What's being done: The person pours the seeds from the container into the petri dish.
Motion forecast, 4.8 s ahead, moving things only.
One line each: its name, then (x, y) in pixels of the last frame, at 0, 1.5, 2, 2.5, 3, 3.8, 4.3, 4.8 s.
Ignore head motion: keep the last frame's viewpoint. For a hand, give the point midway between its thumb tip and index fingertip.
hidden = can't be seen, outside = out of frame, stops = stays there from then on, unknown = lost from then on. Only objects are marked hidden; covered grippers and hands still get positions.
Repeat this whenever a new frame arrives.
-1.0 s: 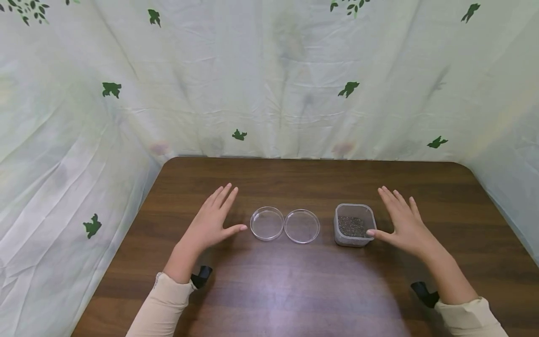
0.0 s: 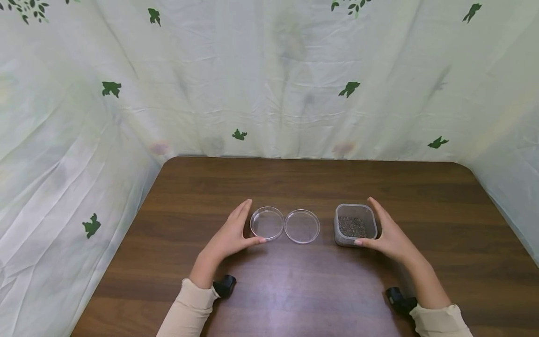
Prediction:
square plastic seed container: (355, 225) (356, 223) (356, 220) (353, 209) (338, 201) (305, 200) (295, 200) (290, 202)
right hand: (354, 219) (352, 221) (353, 219) (350, 207) (333, 200) (299, 199) (287, 200) (280, 203)

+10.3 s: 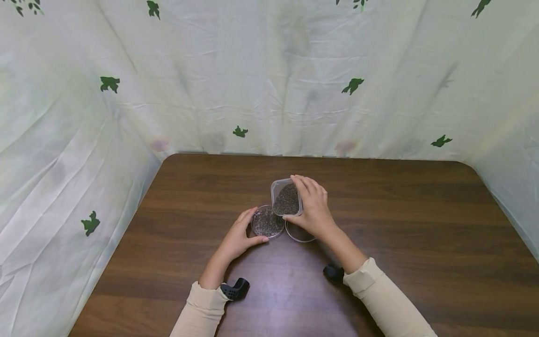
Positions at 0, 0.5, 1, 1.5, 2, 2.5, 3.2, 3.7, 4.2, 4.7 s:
square plastic seed container: (288, 198) (293, 194) (304, 193) (320, 194) (337, 195) (351, 199) (355, 204) stops
right hand: (279, 198) (287, 194) (299, 192) (316, 193) (333, 195) (347, 198) (353, 202) (353, 203) (359, 200) (352, 203)

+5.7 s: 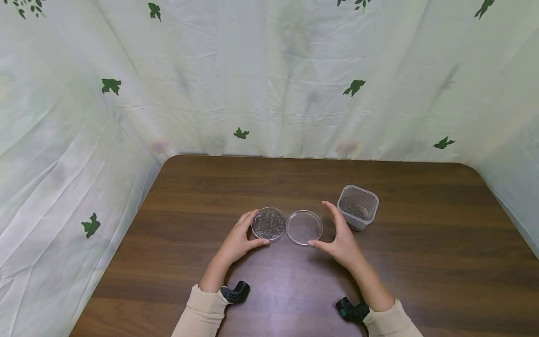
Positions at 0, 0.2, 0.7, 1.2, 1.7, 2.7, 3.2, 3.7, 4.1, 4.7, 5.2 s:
clear petri dish lid: (304, 227) (304, 227) (304, 227) (304, 227) (304, 227) (303, 225) (299, 223) (294, 223) (292, 223) (288, 221) (285, 219)
right hand: (309, 222) (306, 225) (305, 229) (304, 228) (304, 227) (302, 224) (296, 221) (289, 219) (285, 217) (280, 216) (276, 216)

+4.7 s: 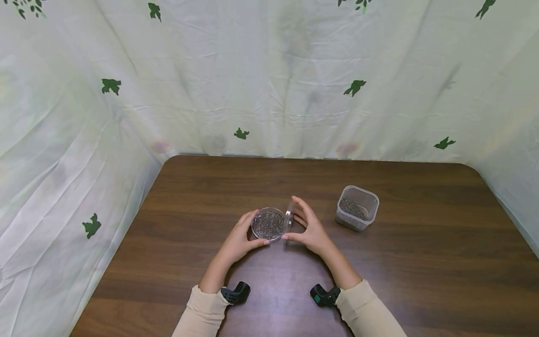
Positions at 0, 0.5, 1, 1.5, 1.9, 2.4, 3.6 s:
clear petri dish lid: (289, 221) (285, 220) (280, 219) (277, 220) (275, 219) (272, 220) (269, 224)
right hand: (281, 216) (277, 216) (272, 217) (269, 220) stops

